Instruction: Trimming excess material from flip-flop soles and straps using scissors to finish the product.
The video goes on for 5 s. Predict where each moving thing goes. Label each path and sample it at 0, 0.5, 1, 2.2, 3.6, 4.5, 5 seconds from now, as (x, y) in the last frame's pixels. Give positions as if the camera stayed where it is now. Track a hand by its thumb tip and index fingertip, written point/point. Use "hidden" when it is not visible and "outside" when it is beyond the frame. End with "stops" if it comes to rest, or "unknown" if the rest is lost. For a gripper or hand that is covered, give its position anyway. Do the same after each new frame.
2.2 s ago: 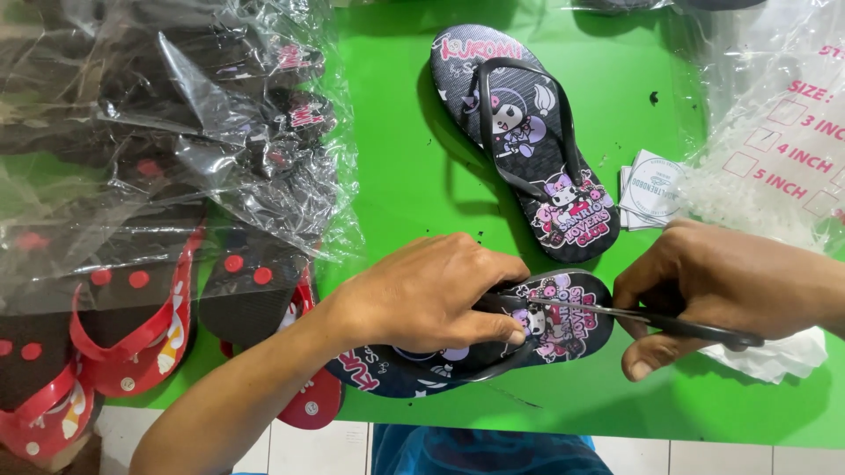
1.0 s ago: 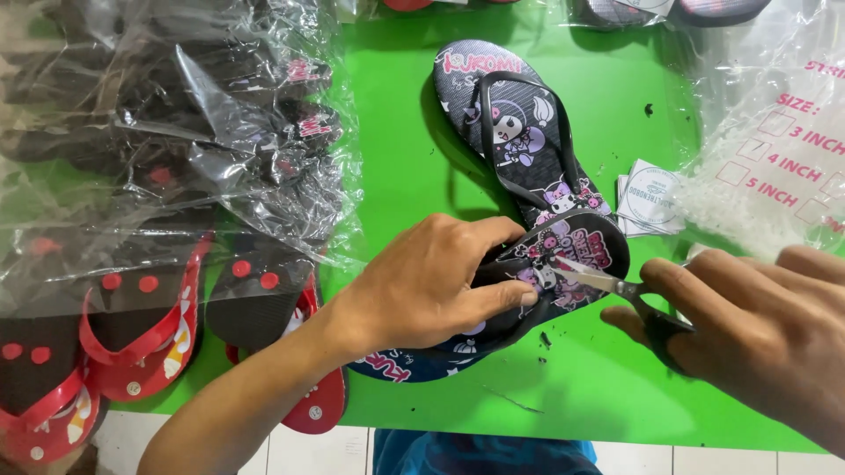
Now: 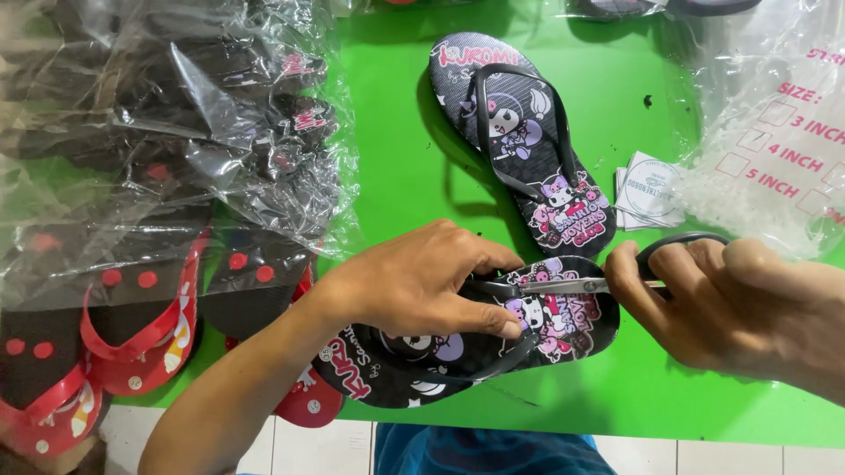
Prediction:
black Kuromi print flip-flop: (473, 338) (472, 340) (470, 343) (472, 333) (506, 267) stops
black-handled scissors: (627, 282) (631, 282) (628, 283) (623, 285) (642, 325) (616, 328) (629, 318)
left hand: (522, 331)/(512, 291) (522, 335)/(524, 262) (524, 341)/(497, 315) (528, 325)/(518, 279) (532, 247)/(507, 216) (514, 211)/(513, 219) (519, 211)/(505, 213)
right hand: (668, 276)/(636, 241) (655, 251)/(638, 248) (660, 268)/(638, 245) (609, 274)/(634, 248) (638, 382)/(615, 359) (609, 384)/(582, 349) (635, 370)/(591, 351)

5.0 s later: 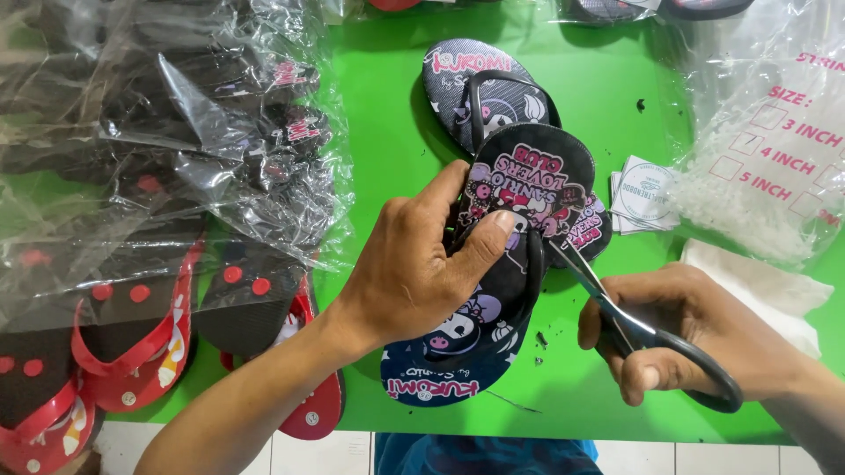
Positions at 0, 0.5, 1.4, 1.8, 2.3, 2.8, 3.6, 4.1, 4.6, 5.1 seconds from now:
black Kuromi print flip-flop: (494, 274) (499, 269) (504, 269) (503, 269) (501, 276) (505, 279) (504, 278) (502, 280) (498, 288) (495, 292)
black-handled scissors: (623, 322) (627, 319) (629, 318) (627, 304) (593, 285) (594, 288) (590, 291) (596, 296) (600, 312) (593, 311)
left hand: (510, 217)/(496, 218) (515, 227)/(478, 230) (536, 256)/(506, 217) (526, 254)/(505, 215) (525, 256)/(503, 220) (532, 258)/(504, 223) (530, 258)/(497, 231) (528, 262)/(502, 228) (531, 269)/(509, 231) (530, 270)/(511, 233)
right hand: (630, 376)/(586, 356) (633, 365)/(585, 347) (606, 376)/(590, 338) (581, 348)/(591, 294) (574, 327)/(574, 322) (593, 326)/(570, 329) (572, 328)/(580, 336) (589, 337)/(574, 334) (552, 348)/(608, 333) (555, 352)/(572, 293)

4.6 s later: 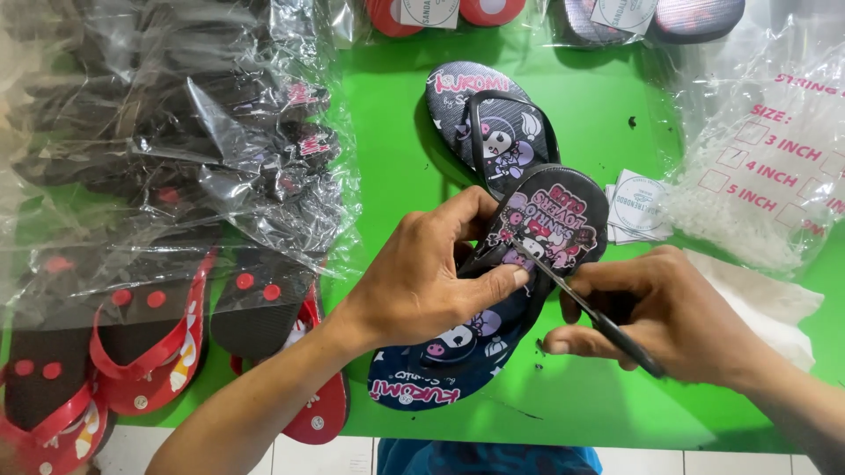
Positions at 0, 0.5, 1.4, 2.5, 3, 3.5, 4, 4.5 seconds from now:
black Kuromi print flip-flop: (496, 293) (493, 296) (477, 327) (466, 348) (460, 351) (458, 344) (479, 319) (480, 256)
black-handled scissors: (594, 317) (588, 317) (626, 306) (620, 319) (623, 313) (611, 310) (656, 312) (642, 288)
left hand: (527, 274)/(506, 240) (525, 276)/(508, 241) (508, 308)/(502, 276) (506, 333)/(496, 302) (502, 338)/(486, 308) (505, 324)/(490, 296) (526, 293)/(510, 262) (470, 193)/(474, 209)
right hand: (548, 351)/(602, 338) (552, 356)/(568, 300) (601, 363)/(616, 343) (604, 386)/(617, 327) (602, 378)/(643, 336) (593, 342)/(608, 309) (607, 332)/(655, 285) (601, 329)/(613, 255)

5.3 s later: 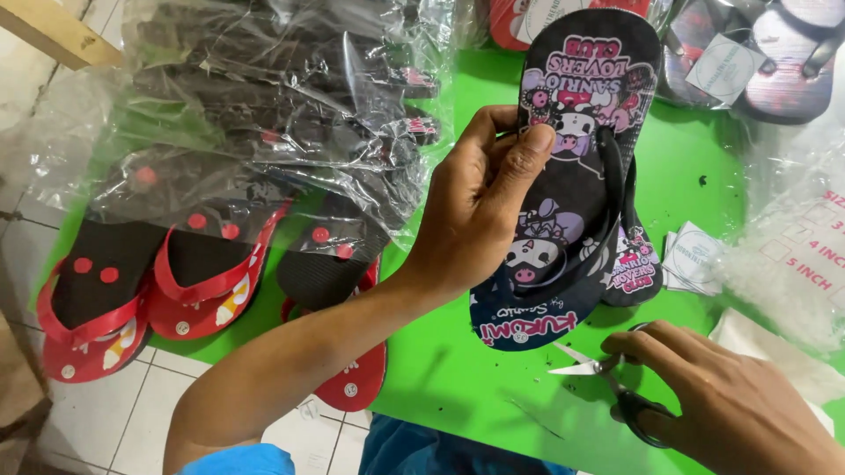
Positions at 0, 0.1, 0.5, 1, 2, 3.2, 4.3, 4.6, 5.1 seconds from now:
black Kuromi print flip-flop: (565, 185) (563, 182) (564, 182) (490, 182) (532, 384) (608, 336) (574, 335) (582, 342) (587, 340)
black-handled scissors: (613, 377) (608, 374) (597, 360) (575, 346) (671, 268) (663, 253) (679, 307) (671, 311) (675, 313)
left hand: (544, 141)/(546, 149) (541, 135)/(543, 146) (520, 123)/(526, 147) (473, 111)/(550, 118) (502, 234)/(526, 305) (583, 211)/(606, 209) (614, 282)/(675, 201) (630, 285)/(680, 218) (631, 292)/(680, 228)
right hand: (633, 415)/(608, 350) (621, 409)/(601, 343) (601, 390)/(595, 343) (599, 381)/(575, 320) (600, 274)/(660, 236) (656, 239)/(672, 221) (643, 335)/(656, 266) (676, 315)/(666, 274) (641, 336)/(662, 279)

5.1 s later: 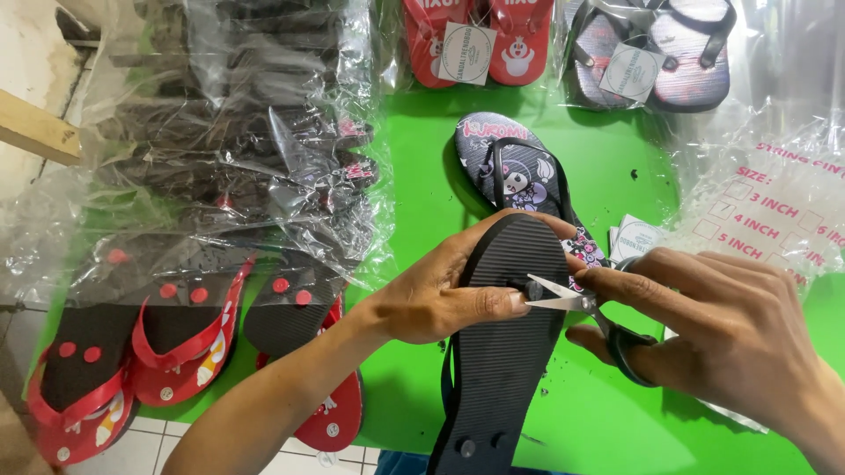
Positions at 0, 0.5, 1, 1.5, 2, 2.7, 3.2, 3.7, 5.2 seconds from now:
black Kuromi print flip-flop: (502, 351) (503, 354) (501, 353) (497, 353) (497, 353) (498, 347) (501, 348) (505, 342) (489, 278)
black-handled scissors: (599, 310) (601, 312) (602, 313) (603, 317) (602, 319) (612, 309) (605, 310) (594, 308) (616, 361)
left hand: (525, 303)/(570, 236) (528, 304)/(571, 238) (529, 306)/(573, 239) (531, 305)/(575, 239) (534, 307)/(579, 242) (533, 300)/(580, 236) (532, 294)/(575, 230) (530, 285)/(561, 227) (446, 205)/(445, 183)
right hand: (578, 336)/(580, 281) (580, 336)/(582, 281) (575, 339)/(583, 284) (575, 358)/(578, 293) (571, 344)/(574, 279) (577, 329)/(603, 283) (576, 315)/(605, 278) (603, 309)/(597, 278) (659, 445)/(640, 426)

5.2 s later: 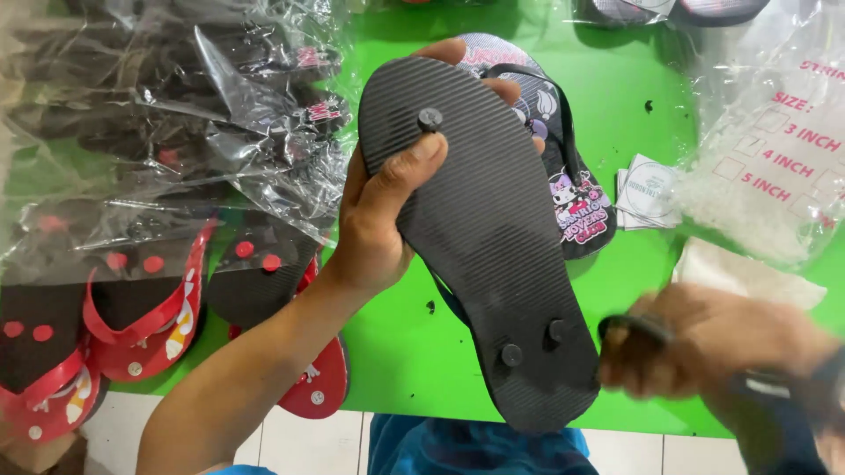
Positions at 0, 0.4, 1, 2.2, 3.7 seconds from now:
black Kuromi print flip-flop: (486, 237) (478, 235) (484, 214) (512, 230) (476, 234)
black-handled scissors: (634, 330) (602, 449) (685, 411) (742, 217) (615, 223)
left hand: (433, 150)/(431, 123) (404, 127)/(422, 56) (377, 109)/(385, 64) (539, 219)/(521, 183) (503, 208)/(491, 160)
right hand: (685, 427)/(657, 400) (608, 414)/(597, 422) (701, 460)/(660, 438) (690, 298)/(673, 148) (597, 264)/(640, 199)

